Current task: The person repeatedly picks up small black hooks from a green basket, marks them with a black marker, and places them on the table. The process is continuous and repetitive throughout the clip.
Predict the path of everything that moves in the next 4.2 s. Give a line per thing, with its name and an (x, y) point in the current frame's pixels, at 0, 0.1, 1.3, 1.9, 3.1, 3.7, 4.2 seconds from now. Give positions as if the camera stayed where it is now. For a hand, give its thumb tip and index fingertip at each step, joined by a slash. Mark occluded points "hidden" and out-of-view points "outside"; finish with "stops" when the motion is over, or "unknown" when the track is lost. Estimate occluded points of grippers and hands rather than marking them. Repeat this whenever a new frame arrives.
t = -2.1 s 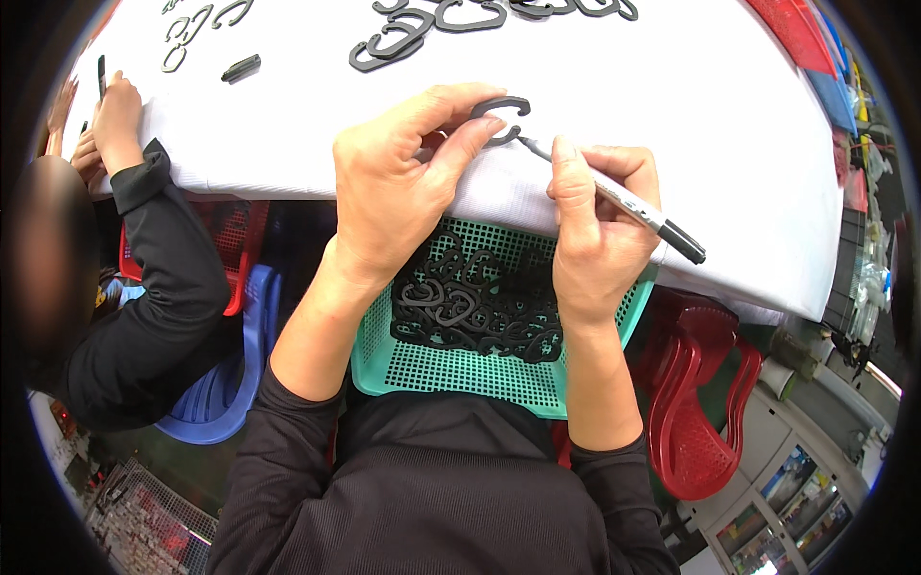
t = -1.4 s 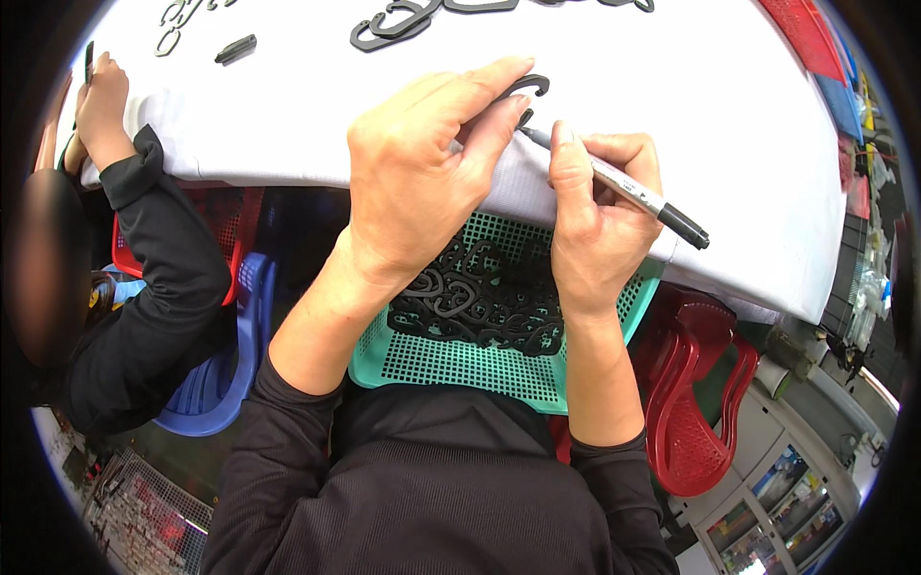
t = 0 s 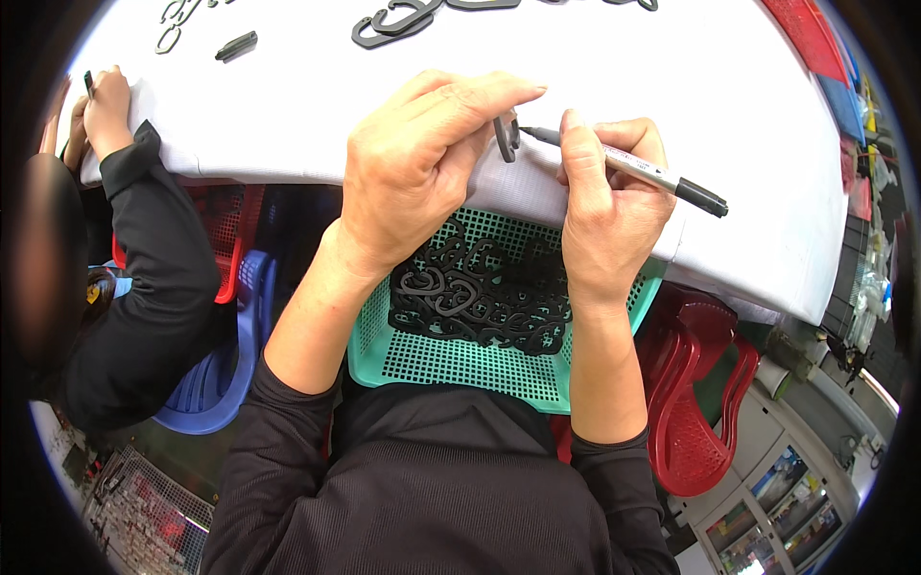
black marker pen: hidden hidden (558, 52) (638, 169) (622, 163) (638, 169) (610, 161)
black C-shaped hook: hidden hidden (445, 12) (498, 108) (503, 109) (492, 148) (486, 153)
left hand: (459, 115)/(533, 82) (460, 116)/(534, 83) (368, 83)/(372, 28) (486, 86)/(496, 62) (486, 91)/(501, 66) (450, 130)/(492, 111) (446, 135)/(482, 118)

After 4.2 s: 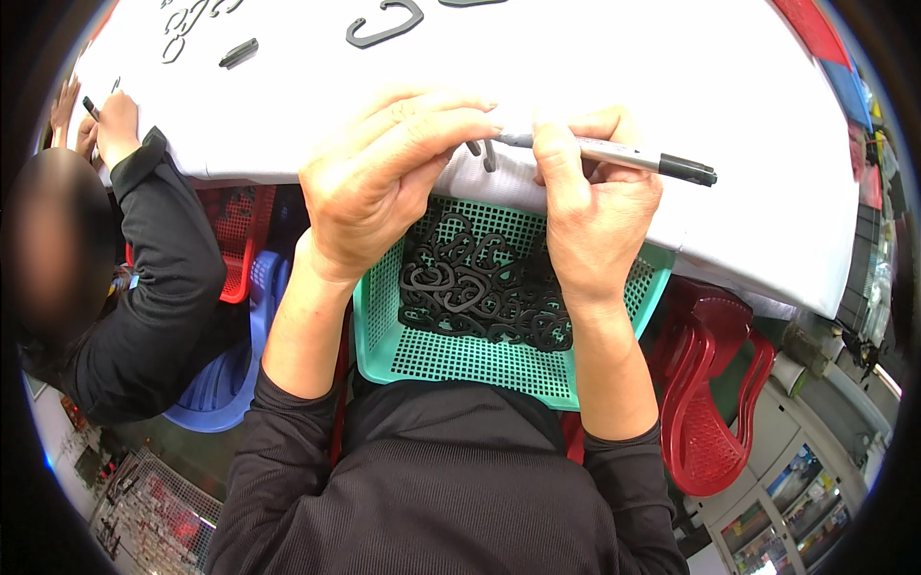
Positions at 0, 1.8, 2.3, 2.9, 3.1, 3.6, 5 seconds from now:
black marker pen: (607, 152) (620, 160) (608, 160) (666, 177) (642, 161) (612, 147) (511, 120)
black C-shaped hook: (482, 149) (497, 91) (501, 93) (497, 107) (487, 125) (482, 140) hidden
black C-shaped hook: (384, 26) (384, 26) (384, 26) (384, 26) (384, 26) (384, 26) (429, 79)
left hand: (443, 134)/(476, 115) (481, 108)/(482, 83) (482, 108)/(482, 85) (466, 113)/(480, 83) (463, 125)/(484, 91) (469, 125)/(489, 94) (418, 78)/(421, 43)
right hand: (534, 124)/(558, 148) (555, 118)/(570, 126) (542, 120)/(560, 134) (620, 134)/(635, 146) (584, 123)/(602, 139) (541, 116)/(562, 133) (456, 95)/(452, 66)

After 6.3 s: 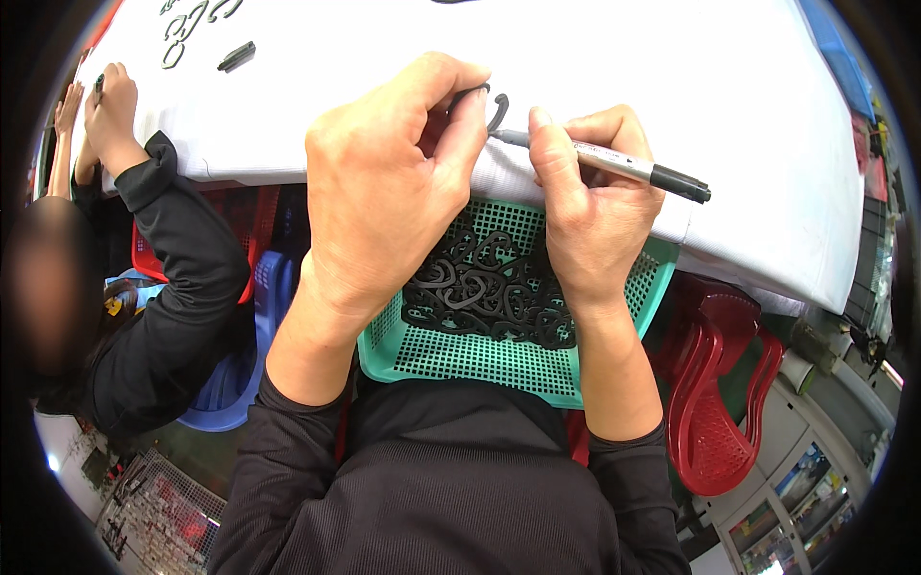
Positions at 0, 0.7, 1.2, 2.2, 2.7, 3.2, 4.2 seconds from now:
black marker pen: (604, 160) (627, 170) (608, 154) (609, 169) (650, 113) (680, 112) (649, 126)
black C-shaped hook: (486, 111) (479, 148) (479, 149) (537, 111) (556, 141) (515, 89) (512, 99)
left hand: (470, 104)/(480, 73) (441, 135)/(487, 108) (443, 137)/(490, 112) (502, 128)/(557, 56) (519, 135)/(549, 85) (500, 105)/(504, 78) (498, 114)/(504, 89)
right hand: (531, 117)/(555, 146) (572, 126)/(587, 151) (538, 122)/(556, 136) (542, 123)/(570, 94) (587, 84)/(599, 69) (661, 74)/(632, 55) (620, 93)/(622, 83)

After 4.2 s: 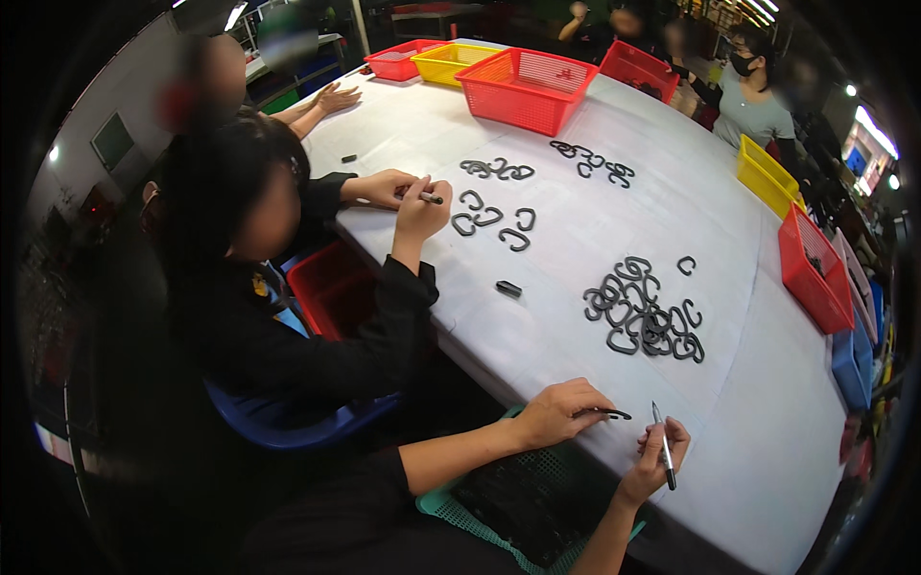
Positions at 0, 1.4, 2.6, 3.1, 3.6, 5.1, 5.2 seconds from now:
black marker pen: (665, 447) (641, 451) (658, 467) (651, 452) (642, 449) stops
black C-shaped hook: (612, 414) (612, 408) (607, 411) (590, 417) (591, 421) hidden hidden
black C-shaped hook: (622, 342) (622, 342) (622, 342) (622, 342) (622, 342) (594, 405) (605, 403)
left hand: (601, 418)/(611, 408) (599, 410)/(603, 401) (595, 412)/(602, 401) (589, 410)/(602, 400) (590, 413)/(608, 402) (615, 409)/(624, 377) (615, 403)/(621, 371)
right hand: (659, 427)/(663, 422) (626, 423)/(627, 440) (647, 437)/(646, 454) (632, 422)/(634, 441) (620, 421)/(624, 438) (617, 417)/(627, 414) (621, 417)/(631, 415)

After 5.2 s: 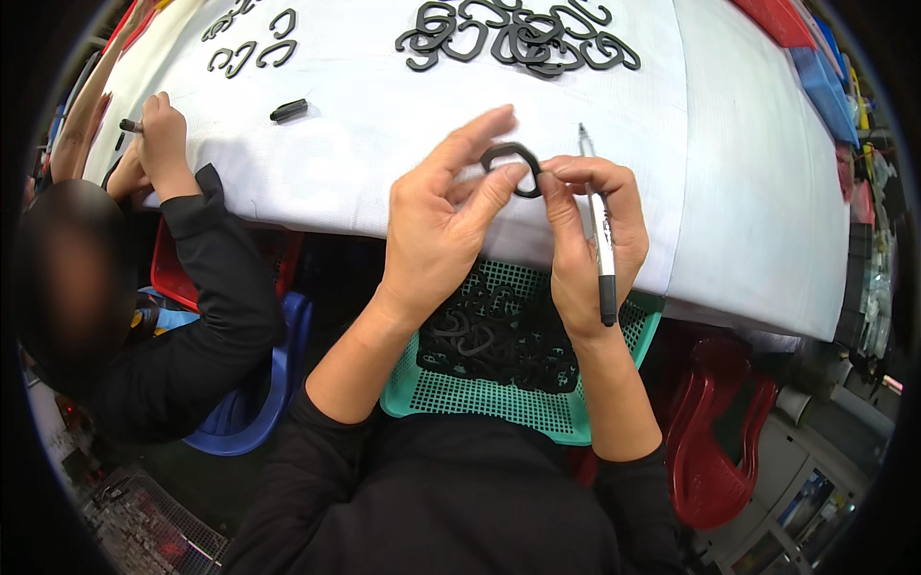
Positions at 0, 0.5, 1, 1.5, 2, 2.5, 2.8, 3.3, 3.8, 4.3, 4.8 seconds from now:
black marker pen: (599, 227) (572, 232) (622, 231) (608, 213) (606, 212) (641, 225) (654, 231) (609, 223) (607, 222) (620, 246) (644, 211)
black C-shaped hook: (511, 168) (522, 165) (502, 205) (502, 203) (503, 203) (508, 193) (495, 206) (500, 210) (502, 212) (541, 208) (551, 218)
left hand: (518, 167)/(502, 112) (530, 177)/(519, 124) (490, 231)/(497, 170) (490, 230)/(492, 169) (492, 229)/(494, 168) (487, 212)/(505, 156) (466, 194)/(510, 159) (459, 201)/(523, 164) (461, 200)/(524, 164) (520, 194)/(571, 146) (510, 210)/(544, 171)
right hand: (544, 182)/(558, 175) (541, 207)/(544, 188) (571, 199)/(581, 212) (550, 182)/(566, 210) (544, 183)/(565, 212) (590, 185)/(603, 214) (608, 190)/(620, 215) (547, 191)/(566, 217) (546, 191)/(561, 215) (559, 201)/(584, 179) (589, 187)/(586, 172)

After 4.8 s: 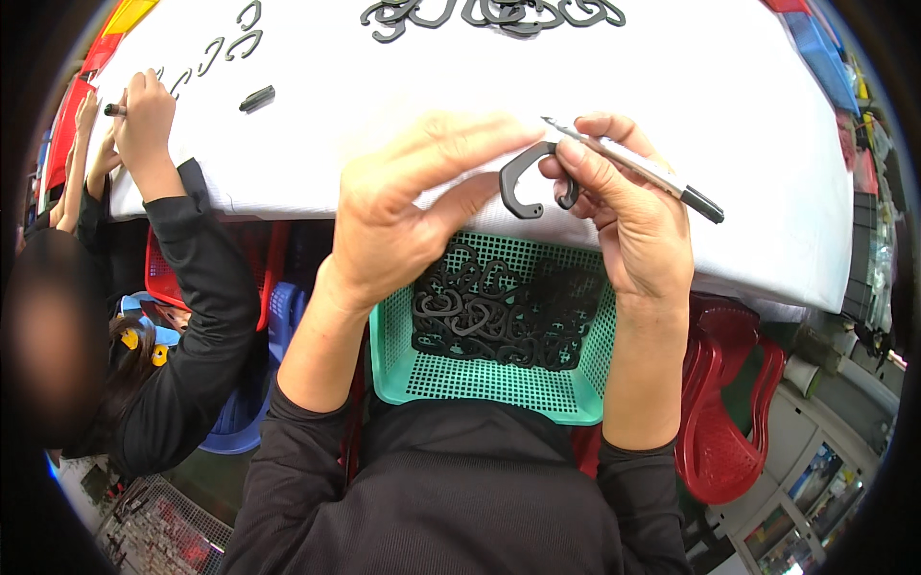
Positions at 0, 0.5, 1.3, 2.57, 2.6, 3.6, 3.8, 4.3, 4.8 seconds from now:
black marker pen: (638, 165) (627, 191) (597, 191) (614, 174) (615, 174) (595, 185) (642, 171) (532, 48) (591, 96)
black C-shaped hook: (535, 180) (494, 143) (499, 143) (482, 190) (482, 189) (481, 196) (488, 244) hidden hidden
left hand: (487, 172)/(519, 125) (480, 154)/(480, 131) (484, 154)/(485, 132) (438, 189)/(479, 177) (437, 189)/(478, 177) (435, 196)/(474, 180) (442, 240)/(483, 227) (473, 246)/(501, 217) (495, 48)/(479, 40)
right hand: (572, 141)/(570, 127) (571, 151)/(580, 158) (533, 157)/(552, 177) (549, 144)/(568, 163) (548, 145)/(567, 164) (529, 161)/(548, 179) (586, 123)/(589, 138) (508, 29)/(499, 20) (560, 78)/(563, 56)

